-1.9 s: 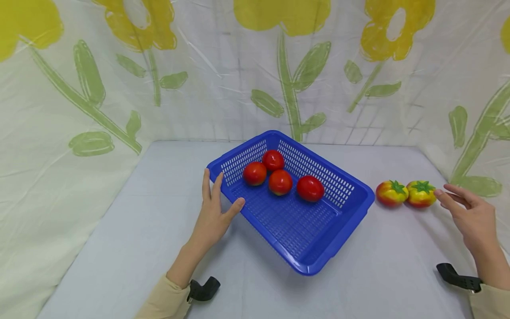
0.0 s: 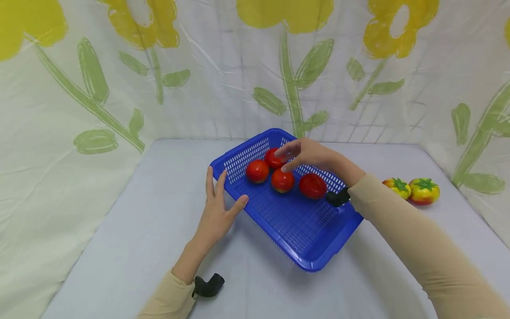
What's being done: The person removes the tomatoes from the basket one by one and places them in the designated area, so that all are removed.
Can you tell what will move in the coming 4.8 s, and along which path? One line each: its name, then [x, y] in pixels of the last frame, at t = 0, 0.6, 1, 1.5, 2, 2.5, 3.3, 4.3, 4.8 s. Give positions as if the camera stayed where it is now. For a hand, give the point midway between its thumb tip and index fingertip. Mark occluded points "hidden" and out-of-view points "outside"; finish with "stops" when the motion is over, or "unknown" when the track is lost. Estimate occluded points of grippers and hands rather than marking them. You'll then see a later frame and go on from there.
red-yellow tomato: [283, 182] [278, 185] [270, 193] [263, 198] [259, 199] [261, 201] [262, 202] [260, 195] [260, 193]
right hand: [276, 163] [274, 174] [265, 186] [258, 193] [256, 192] [255, 195] [258, 199] [255, 192] [255, 190]

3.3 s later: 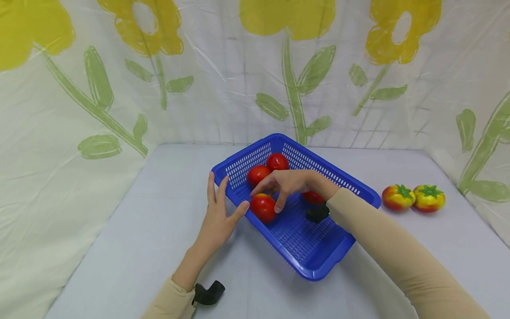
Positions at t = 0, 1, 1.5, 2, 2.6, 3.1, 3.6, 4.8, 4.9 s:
red-yellow tomato: [264, 207] [261, 200] [262, 198] [262, 193] [261, 190] [261, 178] [285, 167] [340, 171] [349, 172]
right hand: [260, 204] [257, 197] [257, 195] [257, 190] [256, 189] [258, 178] [280, 168] [337, 170] [345, 170]

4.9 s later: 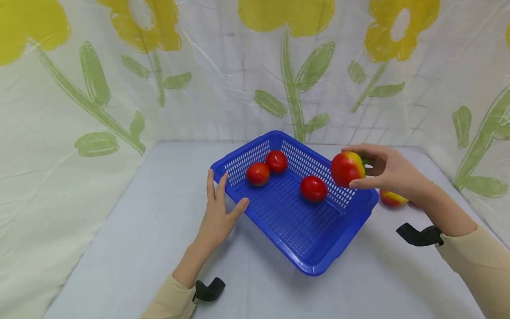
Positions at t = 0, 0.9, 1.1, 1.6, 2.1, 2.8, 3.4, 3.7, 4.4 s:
red-yellow tomato: [348, 169] [412, 185] [427, 189] [445, 190] [458, 194] [459, 200] [454, 202] [454, 201] [451, 197]
right hand: [344, 167] [410, 185] [426, 185] [444, 184] [455, 186] [461, 192] [461, 196] stops

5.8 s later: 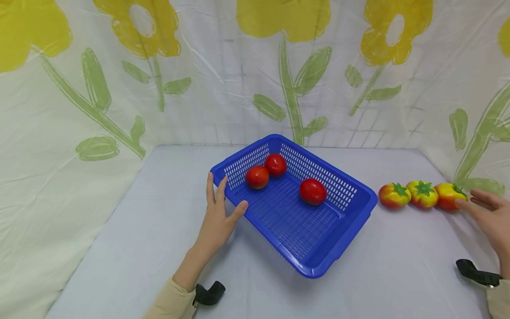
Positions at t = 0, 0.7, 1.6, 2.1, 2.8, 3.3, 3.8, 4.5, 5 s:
right hand: [465, 195] [468, 190] [459, 185] [452, 184] [411, 177] [363, 178] [326, 165] [272, 155] [257, 164]

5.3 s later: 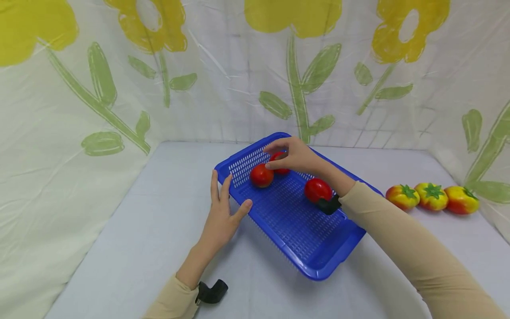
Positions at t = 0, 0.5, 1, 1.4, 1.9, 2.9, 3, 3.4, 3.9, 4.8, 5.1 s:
red-yellow tomato: [262, 175] [262, 175] [262, 175] [261, 178] [259, 179] [255, 185] [255, 185] [255, 186] [257, 186] [258, 183] [259, 181]
right hand: [261, 160] [258, 161] [258, 168] [258, 172] [257, 177] [252, 183] [253, 183] [253, 185] [254, 185] [254, 182] [254, 180]

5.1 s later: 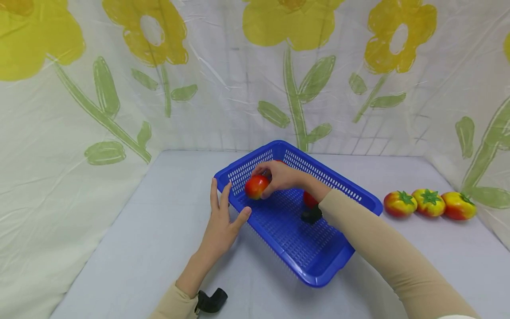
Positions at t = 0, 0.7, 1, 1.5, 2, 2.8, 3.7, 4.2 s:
red-yellow tomato: [257, 187] [258, 181] [260, 179] [261, 178] [262, 176] [264, 167] [276, 161] [295, 164]
right hand: [253, 187] [254, 181] [255, 179] [255, 178] [255, 177] [256, 168] [268, 161] [290, 164]

